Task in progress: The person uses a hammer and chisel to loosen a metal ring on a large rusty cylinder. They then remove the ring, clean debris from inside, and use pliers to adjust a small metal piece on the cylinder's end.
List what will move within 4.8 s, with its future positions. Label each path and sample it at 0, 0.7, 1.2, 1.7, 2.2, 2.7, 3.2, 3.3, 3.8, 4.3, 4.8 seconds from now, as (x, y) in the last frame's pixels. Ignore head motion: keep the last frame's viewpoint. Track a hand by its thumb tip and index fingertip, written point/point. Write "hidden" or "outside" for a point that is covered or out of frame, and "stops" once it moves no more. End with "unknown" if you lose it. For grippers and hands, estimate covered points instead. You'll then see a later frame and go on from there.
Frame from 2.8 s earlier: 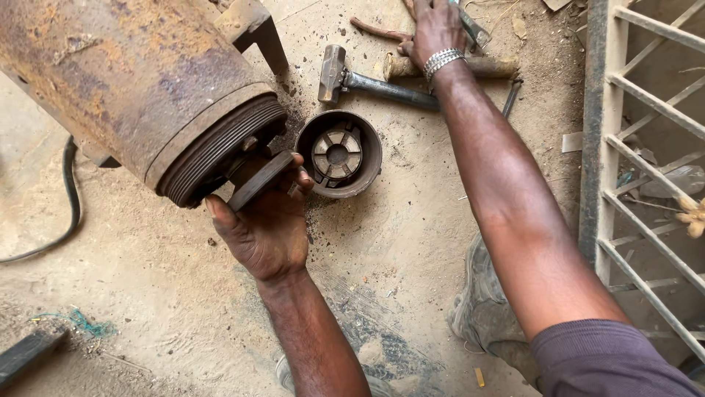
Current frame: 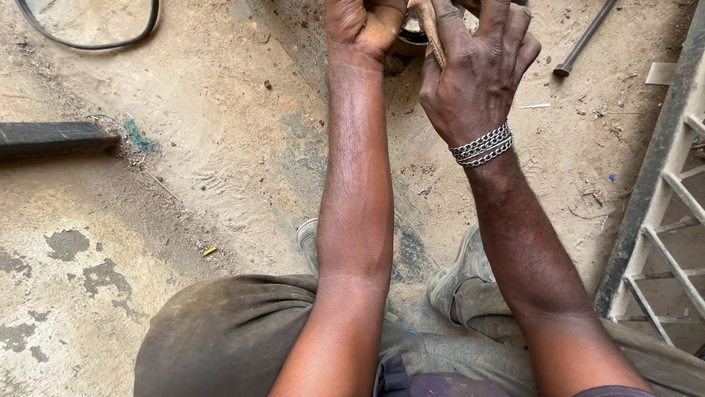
pliers with brown handles: (434, 24) (430, 12) (424, 2) outside outside outside outside outside outside (417, 6) outside
right hand: (443, 56)/outside (424, 53)/outside (410, 55)/outside (408, 46)/outside (418, 40)/outside (428, 38)/outside (440, 19)/outside (443, 20)/outside (419, 51)/outside (420, 45)/(426, 22) outside

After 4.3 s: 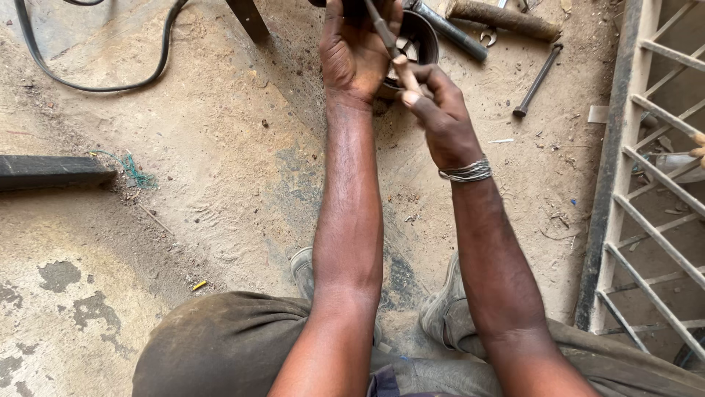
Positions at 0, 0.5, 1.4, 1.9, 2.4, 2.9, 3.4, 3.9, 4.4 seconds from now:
pliers with brown handles: (398, 61) (416, 30) hidden hidden hidden outside (472, 78) (482, 46) outside
left hand: (330, 1)/outside outside outside outside outside outside outside outside outside
right hand: (402, 90)/(406, 73) (410, 37)/(418, 37) unknown

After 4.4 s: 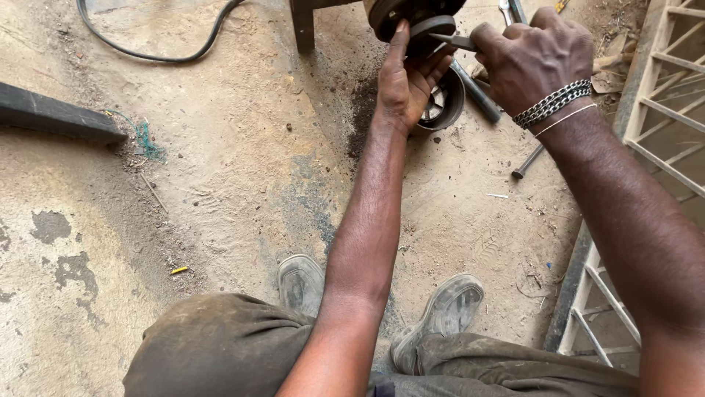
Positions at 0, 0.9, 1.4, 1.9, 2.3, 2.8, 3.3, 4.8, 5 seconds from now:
pliers with brown handles: (474, 46) outside (469, 26) (536, 19) (523, 25) (483, 115) (468, 125) (410, 99) (414, 99)
round metal disc: (427, 32) (429, 34) (431, 32) (423, 37) (413, 47) (426, 36) (421, 36) stops
left hand: (401, 19)/(428, 15) (397, 16)/(431, 7) (397, 10)/(433, 5) (396, 17)/(425, 10) (397, 13)/(425, 2) (413, 33)/(429, 13) (407, 32)/(431, 4) (380, 21)/(425, 22) (378, 24)/(425, 21)
right hand: (484, 40)/(496, 43) (469, 21)/(489, 28) (481, 10)/(483, 14) (465, 21)/(488, 28) (436, 43)/(456, 41) (478, 101)/(477, 102) (473, 106)/(464, 116) (416, 90)/(421, 97) (413, 88)/(418, 92)

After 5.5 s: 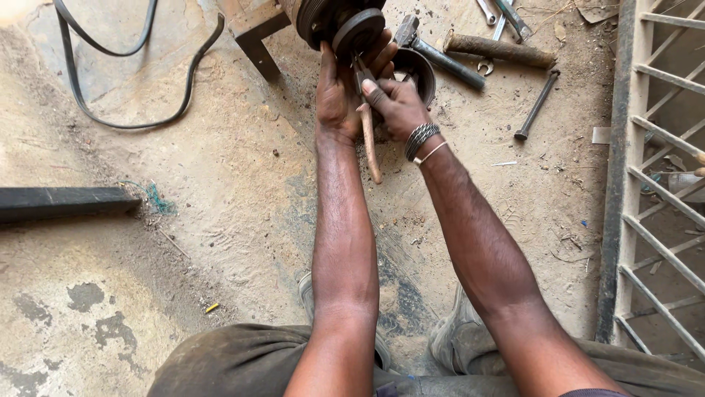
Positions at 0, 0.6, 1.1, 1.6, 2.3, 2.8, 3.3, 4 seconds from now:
pliers with brown handles: (369, 108) (379, 98) (361, 105) (359, 112) (376, 97) (425, 110) (468, 168) (476, 116)
left hand: (315, 35)/(365, 9) (316, 30)/(371, 6) (319, 27)/(370, 3) (321, 29)/(373, 4) (321, 29)/(370, 2) (322, 45)/(386, 29) (364, 55)/(374, 57) (259, 70)/(255, 58)
right hand: (364, 86)/(362, 104) (374, 84)/(370, 107) (364, 89)/(367, 115) (367, 85)/(369, 113) (377, 86)/(377, 105) (428, 98)/(426, 117) (458, 149)/(459, 167) (326, 34)/(366, 2)

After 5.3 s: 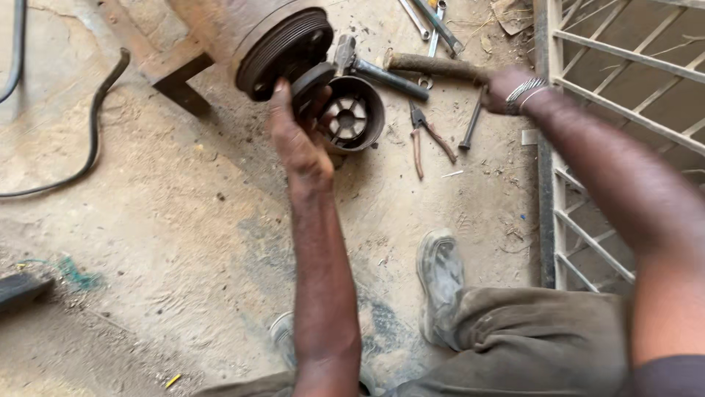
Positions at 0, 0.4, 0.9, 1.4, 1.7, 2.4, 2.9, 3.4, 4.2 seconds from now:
long steel bolt: (474, 119) (474, 119) (426, 56) (377, 50) (394, 41) (366, 81) (362, 71) (402, 16) (375, 37)
round metal disc: (312, 85) (297, 94) (292, 83) (290, 78) stops
left hand: (280, 86)/(295, 74) (263, 107)/(252, 98) (256, 117)/(262, 95) (268, 105)/(263, 83) (270, 103)/(260, 84) (277, 108)/(256, 83) (288, 115)/(254, 79) (290, 119)/(254, 84) (304, 128)/(256, 83)
right hand: (485, 100)/(477, 90) (470, 125)/(456, 123) (425, 61)/(418, 58) (378, 56)/(356, 48) (383, 40)/(365, 45) (368, 63)/(359, 84) (368, 53)/(354, 71) (376, 5)/(357, 20) (378, 35)/(358, 55)

